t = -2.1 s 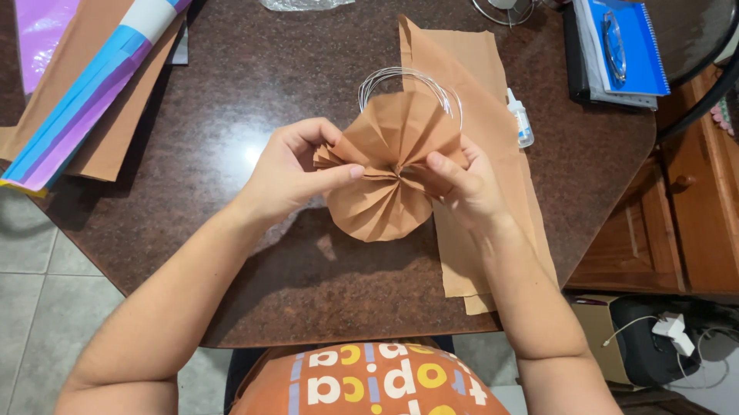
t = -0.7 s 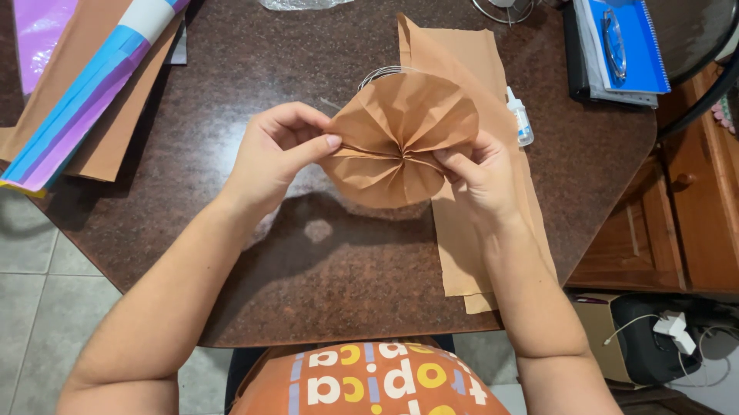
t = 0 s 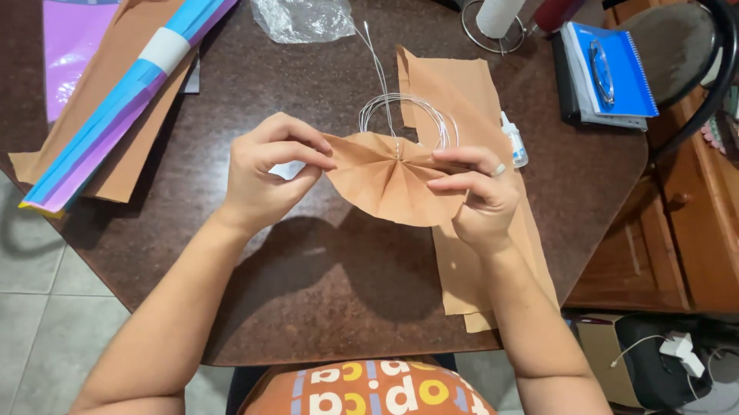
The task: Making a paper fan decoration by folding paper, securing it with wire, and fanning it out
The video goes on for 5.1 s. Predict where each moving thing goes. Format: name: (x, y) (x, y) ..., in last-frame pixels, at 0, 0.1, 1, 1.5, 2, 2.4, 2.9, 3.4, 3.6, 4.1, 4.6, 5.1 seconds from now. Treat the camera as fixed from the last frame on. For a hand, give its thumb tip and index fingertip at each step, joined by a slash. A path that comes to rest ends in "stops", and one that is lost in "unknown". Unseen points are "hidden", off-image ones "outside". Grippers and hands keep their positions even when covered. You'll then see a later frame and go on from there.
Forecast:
pleated brown paper fan: (395, 173) (395, 174) (362, 221) (378, 250) (378, 258) (369, 265) (364, 257) (364, 264) (371, 254) (366, 252) (375, 240) (370, 256)
short piece of silver wire: (383, 90) (384, 91) (353, 140) (400, 194) (391, 194) (387, 203) (381, 200) (393, 210) (393, 203) (392, 187) (398, 178) (379, 207)
left hand: (324, 156)/(331, 166) (323, 156)/(331, 168) (366, 191)/(362, 186) (381, 226)/(380, 224) (383, 213)/(391, 214) (383, 219)/(392, 218) (379, 210)/(382, 200) (381, 225)/(402, 223) (384, 212)/(399, 208) (380, 211)/(381, 194) stops
right hand: (430, 178)/(431, 184) (432, 178)/(431, 185) (380, 222)/(378, 227) (419, 176)/(420, 168) (391, 201)/(402, 202) (389, 207)/(395, 201) (394, 207)/(388, 205) (398, 199)/(394, 188) (396, 187)/(456, 144) (378, 213)/(380, 214) (392, 185)/(415, 159) (371, 218)/(371, 223)

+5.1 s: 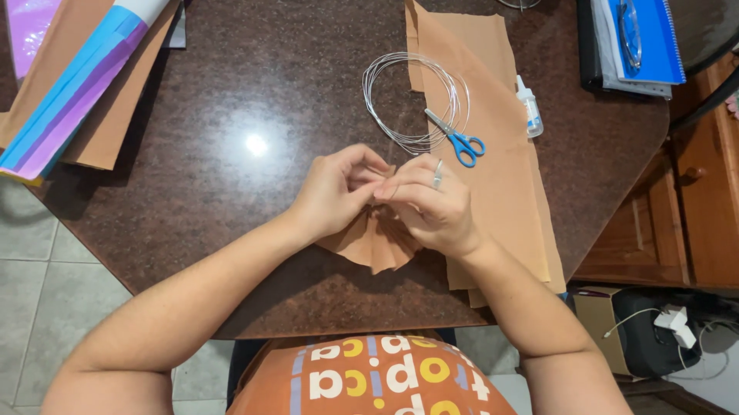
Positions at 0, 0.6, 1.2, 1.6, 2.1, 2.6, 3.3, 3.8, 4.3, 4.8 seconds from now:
pleated brown paper fan: (374, 231) (384, 222) (390, 235) (385, 226) (378, 225) (383, 223) (372, 235) (373, 220) (370, 217) (373, 214)
short piece of silver wire: (386, 179) (381, 150) (400, 161) (400, 152) (383, 154) (402, 154) (390, 184) (387, 161) (392, 171) (394, 173)
left hand: (382, 181)/(387, 167) (387, 182)/(393, 173) (392, 193)/(399, 183) (391, 187)/(397, 180) (384, 182)/(386, 175) (381, 179)/(393, 176) (383, 194)/(393, 199) (386, 176)/(397, 172) (386, 171)/(385, 167) (387, 169)/(389, 159)
right hand: (378, 192)/(378, 197) (394, 163)/(406, 153) (394, 175)/(393, 183) (402, 159)/(409, 152) (386, 181)/(388, 180) (392, 172)/(395, 167) (385, 186)/(384, 184) (398, 161)/(406, 159) (402, 167)/(414, 173) (405, 169)/(418, 174)

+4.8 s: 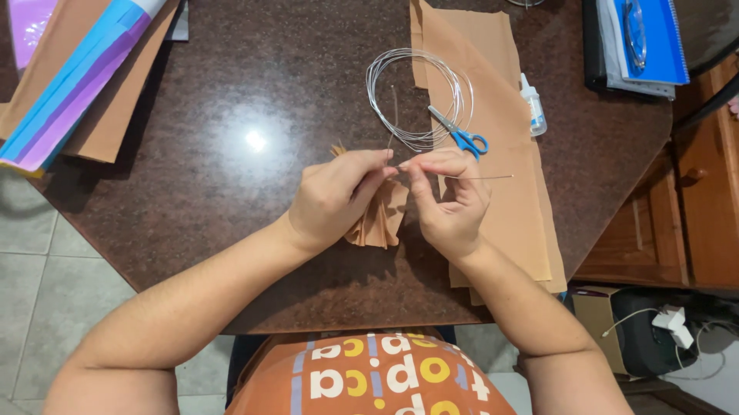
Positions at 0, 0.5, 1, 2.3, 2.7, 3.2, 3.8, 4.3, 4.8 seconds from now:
pleated brown paper fan: (376, 210) (375, 214) (396, 220) (370, 201) (379, 201) (373, 203) (394, 206) (376, 230) (368, 229)
short piece of silver wire: (398, 168) (403, 160) (401, 171) (374, 149) (380, 156) (383, 154) (400, 158) (405, 176) (411, 221)
left hand: (392, 165)/(394, 155) (392, 175)/(400, 168) (399, 184)/(401, 182) (369, 153)/(368, 146) (383, 170)/(385, 162) (382, 159)/(379, 149) (400, 181)/(397, 172) (394, 201)/(395, 196) (388, 191)/(377, 192)
right hand: (410, 165)/(423, 170) (405, 172)/(422, 169) (410, 159)/(432, 133) (391, 160)/(399, 156) (392, 161)/(406, 149) (398, 157)/(417, 141) (429, 158)/(450, 157) (423, 179)/(410, 197) (512, 113)/(493, 107)

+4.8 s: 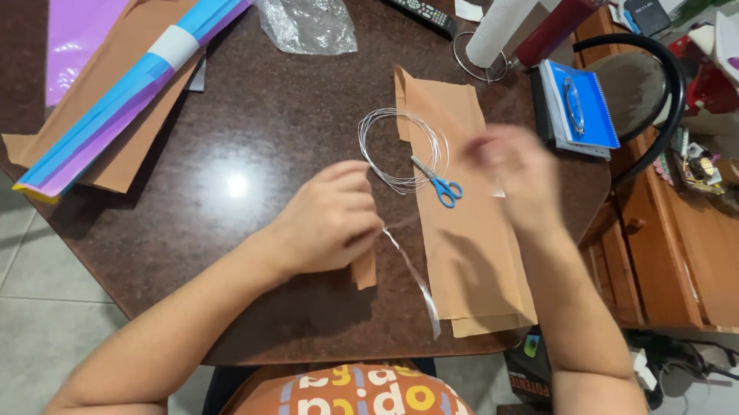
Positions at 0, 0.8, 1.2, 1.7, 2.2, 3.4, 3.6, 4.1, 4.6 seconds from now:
pleated brown paper fan: (364, 263) (368, 275) (367, 268) (365, 260) (358, 251) (363, 267) (356, 275) (386, 233) (397, 221)
short piece of silver wire: (402, 256) (394, 234) (392, 223) (394, 222) (402, 213) (401, 226) (395, 227) (394, 202) (396, 185)
left hand: (382, 230)/(372, 230) (385, 243)/(383, 238) (387, 220)/(378, 223) (385, 225)/(383, 222) (379, 217)/(377, 211) (388, 236)/(390, 220) (390, 234)/(386, 229) (380, 207)/(377, 202) (381, 221)/(393, 182)
right hand: (482, 169)/(467, 164) (401, 225)/(402, 236) (407, 213)/(408, 232) (402, 216)/(399, 230) (431, 274)/(399, 249) (413, 225)/(413, 221) (395, 221)/(404, 212) (412, 180)/(414, 177) (404, 185)/(404, 187)

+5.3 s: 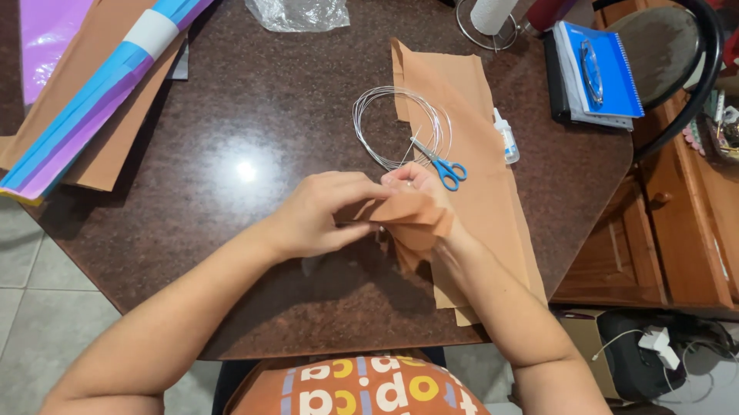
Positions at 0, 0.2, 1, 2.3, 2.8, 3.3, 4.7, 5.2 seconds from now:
pleated brown paper fan: (404, 219) (389, 197) (373, 191) (368, 190) (390, 207) (392, 182) (395, 200) (385, 214)
short piece of silver wire: (406, 156) (413, 289) (362, 177) stops
left hand: (376, 222)/(392, 197) (354, 198)/(374, 178) (365, 188)/(371, 204) (363, 192)/(380, 195) (381, 218)/(399, 166) (367, 204)/(385, 151) (359, 208)/(386, 172) (384, 217)/(398, 170)
right hand: (386, 180)/(391, 180) (381, 184)/(382, 169) (357, 199)/(360, 191) (456, 154)/(454, 133) (386, 181)/(387, 180) (389, 210)/(441, 137) (440, 171)/(444, 165) (395, 172)/(387, 166)

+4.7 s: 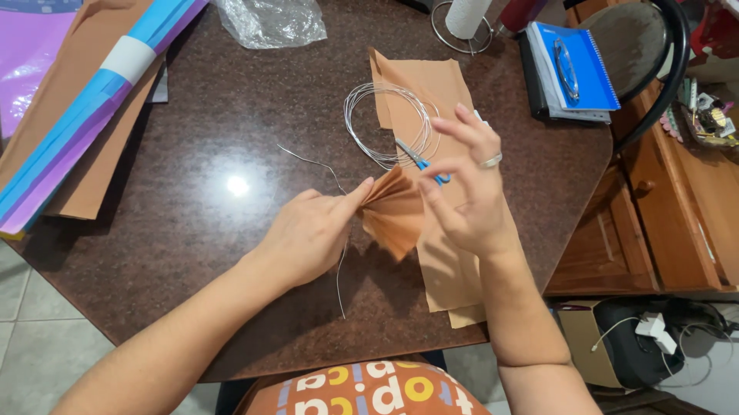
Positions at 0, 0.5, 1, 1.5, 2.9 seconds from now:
pleated brown paper fan: (379, 210) (369, 224) (403, 206) (325, 168) (226, 134)
short piece of silver wire: (343, 198) (343, 198) (343, 198) (343, 198) (263, 97)
left hand: (345, 219)/(369, 182) (369, 227)/(380, 180) (383, 254)/(385, 263) (327, 174)/(331, 179) (315, 169)/(308, 124)
right hand: (420, 179)/(424, 173) (377, 182)/(369, 176) (435, 142)/(423, 149) (377, 180)/(372, 183) (408, 183)/(428, 168)

